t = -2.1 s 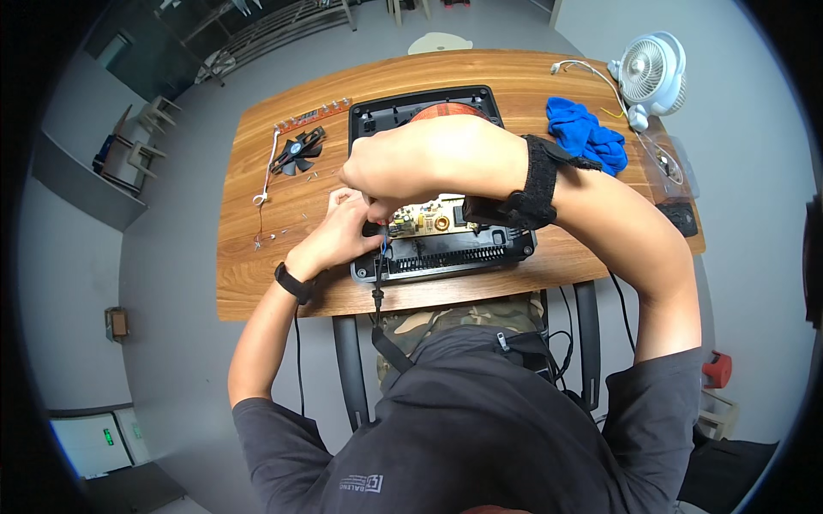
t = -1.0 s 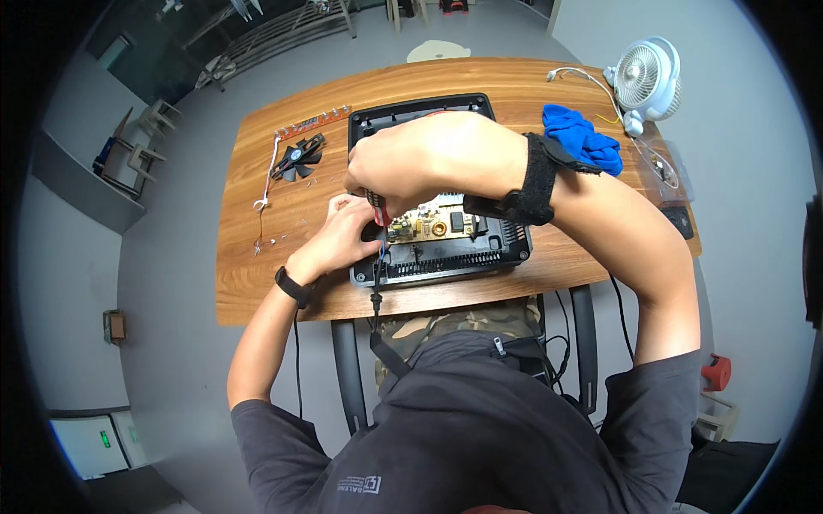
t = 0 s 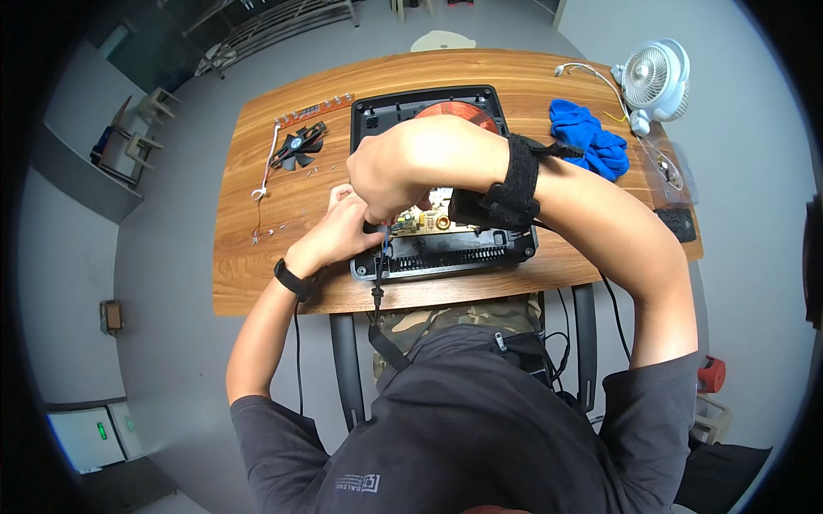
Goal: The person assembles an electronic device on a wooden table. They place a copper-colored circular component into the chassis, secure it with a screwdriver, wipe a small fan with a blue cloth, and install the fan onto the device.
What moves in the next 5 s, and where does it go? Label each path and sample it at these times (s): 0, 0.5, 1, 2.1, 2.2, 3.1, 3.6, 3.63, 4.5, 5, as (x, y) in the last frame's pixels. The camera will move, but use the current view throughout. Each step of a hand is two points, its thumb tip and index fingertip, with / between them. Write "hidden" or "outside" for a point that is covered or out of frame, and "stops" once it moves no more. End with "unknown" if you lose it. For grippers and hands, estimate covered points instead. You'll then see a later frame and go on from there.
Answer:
red and black screwdriver: (387, 222) hidden hidden (388, 223) (386, 225) (360, 157) (543, 121) (544, 126) (529, 168) (541, 183)
round copper induction coil: (455, 121) (455, 121) (455, 121) (455, 121) (455, 121) (455, 121) (455, 121) (455, 121) (432, 138) (447, 136)
left hand: (383, 239)/(387, 209) (381, 238)/(380, 212) (381, 237)/(380, 212) (383, 238)/(393, 201) (382, 238)/(390, 204) (381, 236)/(396, 196) (387, 238)/(399, 196) (387, 238)/(400, 196) (405, 178)/(413, 152) (406, 194)/(419, 122)
right hand: (387, 213)/(405, 211) (396, 204)/(385, 194) (387, 205)/(385, 194) (388, 205)/(391, 197) (386, 203)/(391, 197) (377, 171)/(405, 141) (566, 138)/(571, 127) (567, 142)/(571, 130) (546, 190)/(559, 176) (484, 126)/(492, 106)

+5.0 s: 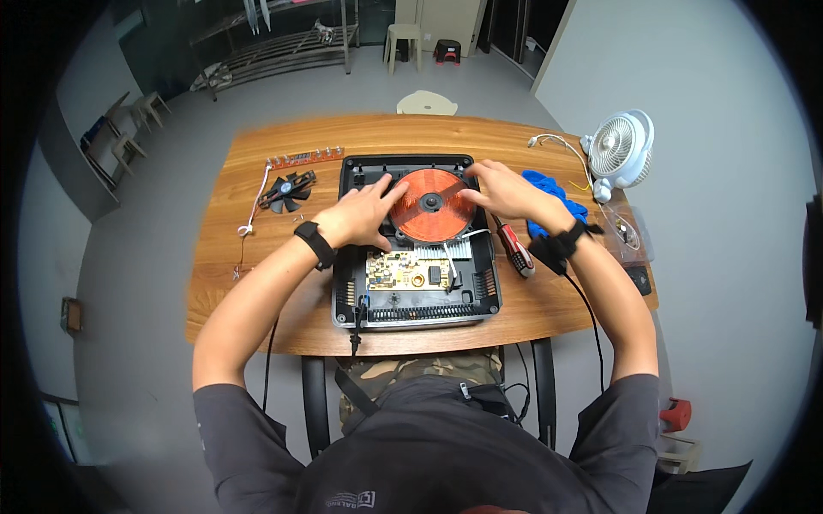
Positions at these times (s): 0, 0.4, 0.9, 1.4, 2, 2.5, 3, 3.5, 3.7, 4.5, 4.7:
round copper induction coil: (432, 203) (437, 201) (437, 212) (453, 213) (439, 225) (431, 226) (427, 229) (426, 231) (423, 232) (421, 236) (418, 242)
left hand: (385, 250)/(405, 185) (387, 225)/(410, 193) (402, 227)/(428, 202) (413, 221)/(417, 194) (390, 250)/(387, 241) (374, 254)/(372, 254) (375, 255)/(371, 255) (373, 263)/(366, 252) (372, 260)/(364, 252) (382, 230)/(377, 235) (376, 236)/(373, 245)
right hand: (463, 194)/(471, 175) (432, 190)/(441, 173) (426, 147)/(421, 170) (439, 145)/(438, 179) (418, 162)/(426, 185) (398, 176)/(417, 190) (394, 184)/(410, 190) (391, 184)/(413, 194) (390, 185)/(411, 196) (402, 209)/(401, 197) (396, 216)/(393, 204)

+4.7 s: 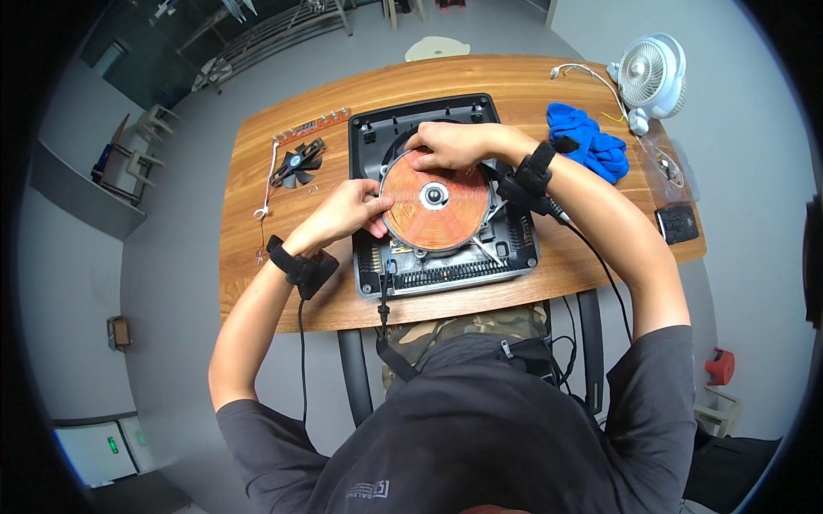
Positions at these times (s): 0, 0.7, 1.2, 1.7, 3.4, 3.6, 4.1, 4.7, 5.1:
left hand: (394, 196)/(392, 205) (395, 219)/(376, 198) (417, 260)/(398, 241) (412, 264)/(395, 240) (413, 269)/(397, 244) (413, 270)/(397, 245) (406, 265)/(400, 244) (405, 257)/(400, 240) (405, 258)/(399, 241)
right hand: (412, 170)/(409, 157) (410, 174)/(404, 158) (410, 176)/(407, 161) (431, 169)/(416, 163) (448, 174)/(442, 168) stops

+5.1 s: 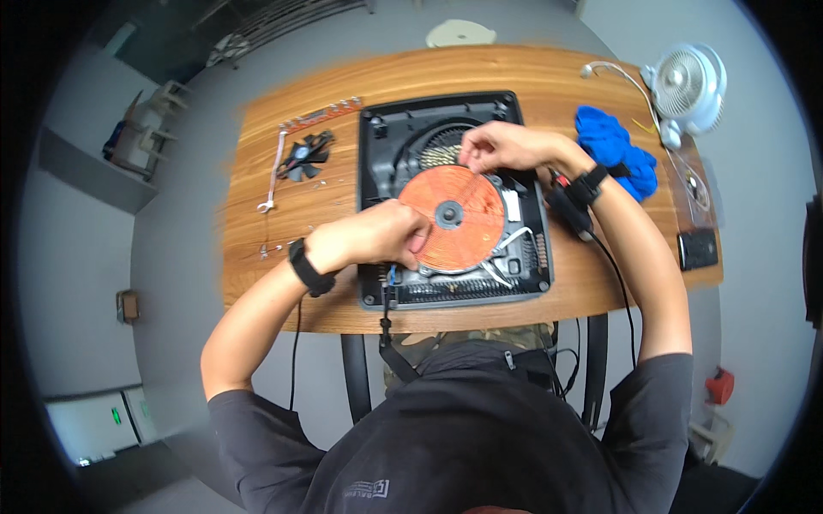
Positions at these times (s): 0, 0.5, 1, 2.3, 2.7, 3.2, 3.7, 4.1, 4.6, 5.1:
red and black screwdriver: (566, 190) (566, 190) (566, 190) (562, 189) (564, 189) (563, 187) (564, 190) (580, 175) (491, 217) (484, 230)
small metal screw: hidden hidden hidden hidden hidden hidden hidden (366, 192) (410, 186) (412, 194)
left hand: (412, 265)/(407, 247) (373, 220)/(373, 212) (304, 194)/(303, 188) (304, 205)/(302, 201) (274, 221)/(274, 217) (293, 235)/(290, 227) (301, 214)/(301, 211) (361, 193)/(360, 191) (403, 196)/(406, 192) (405, 196)/(411, 191)
right hand: (469, 172)/(463, 167) (478, 158)/(473, 155) (546, 158)/(558, 153) (557, 185)/(572, 174) (556, 182)/(572, 172) (554, 181)/(570, 172) (552, 187)/(571, 174) (579, 175)/(584, 164) (510, 204)/(498, 177) (505, 214)/(493, 187)

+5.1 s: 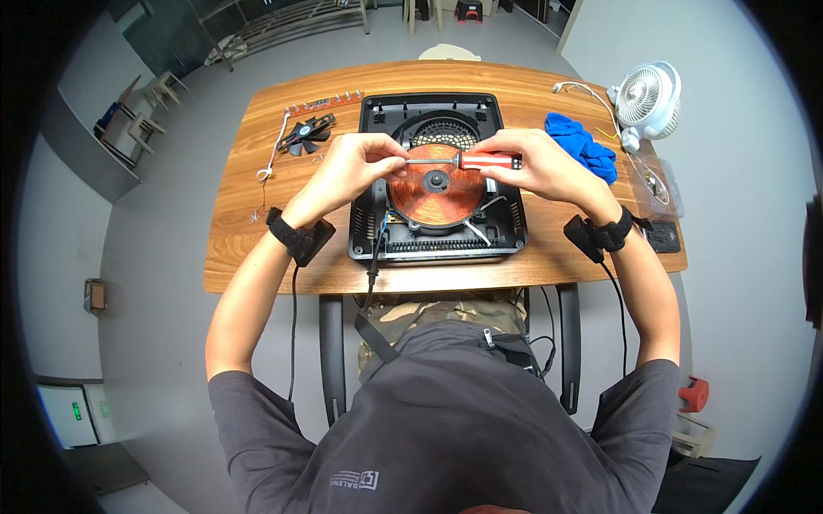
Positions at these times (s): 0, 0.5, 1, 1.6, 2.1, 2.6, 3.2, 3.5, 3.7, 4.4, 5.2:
red and black screwdriver: (475, 161) (473, 160) (472, 164) (453, 144) (436, 159) (427, 168) (416, 175) (420, 177) (422, 180) (421, 171) (423, 171)
small metal screw: (406, 161) (403, 160) (403, 163) (420, 201) (419, 220) stops
left hand: (401, 160)/(405, 159) (397, 156)/(400, 157) (398, 164)/(402, 162) (418, 206)/(417, 197) (402, 208)/(417, 191) (406, 212)/(413, 193) (404, 210)/(406, 191) stops
right hand: (486, 174)/(476, 154) (485, 171)/(472, 149) (479, 171)/(476, 159) (452, 135)/(451, 118) (424, 160)/(432, 134) (417, 168)/(420, 142) (399, 173)/(410, 142) (403, 153)/(431, 145) (402, 163)/(429, 147) (410, 170)/(416, 134) (427, 178)/(411, 154)

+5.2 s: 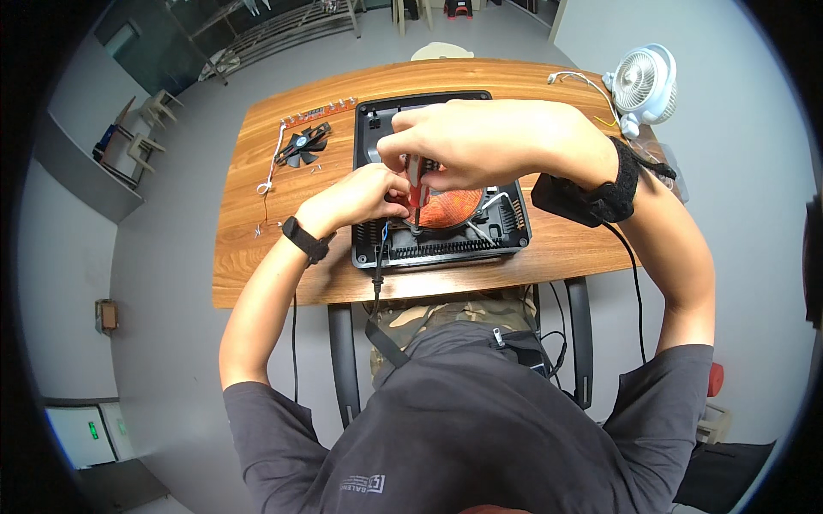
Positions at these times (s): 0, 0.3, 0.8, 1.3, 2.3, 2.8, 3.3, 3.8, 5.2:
red and black screwdriver: (418, 177) (415, 189) (419, 194) (415, 185) (417, 183) (421, 189) (420, 197) (422, 192) (419, 183)
right hand: (422, 184)/(404, 161) (393, 179)/(406, 147) (415, 184)/(415, 159) (417, 186)/(411, 168) (420, 184)/(412, 159) (411, 179)/(417, 152) (419, 182)/(425, 158) (416, 179)/(418, 153) (421, 186)/(410, 155)

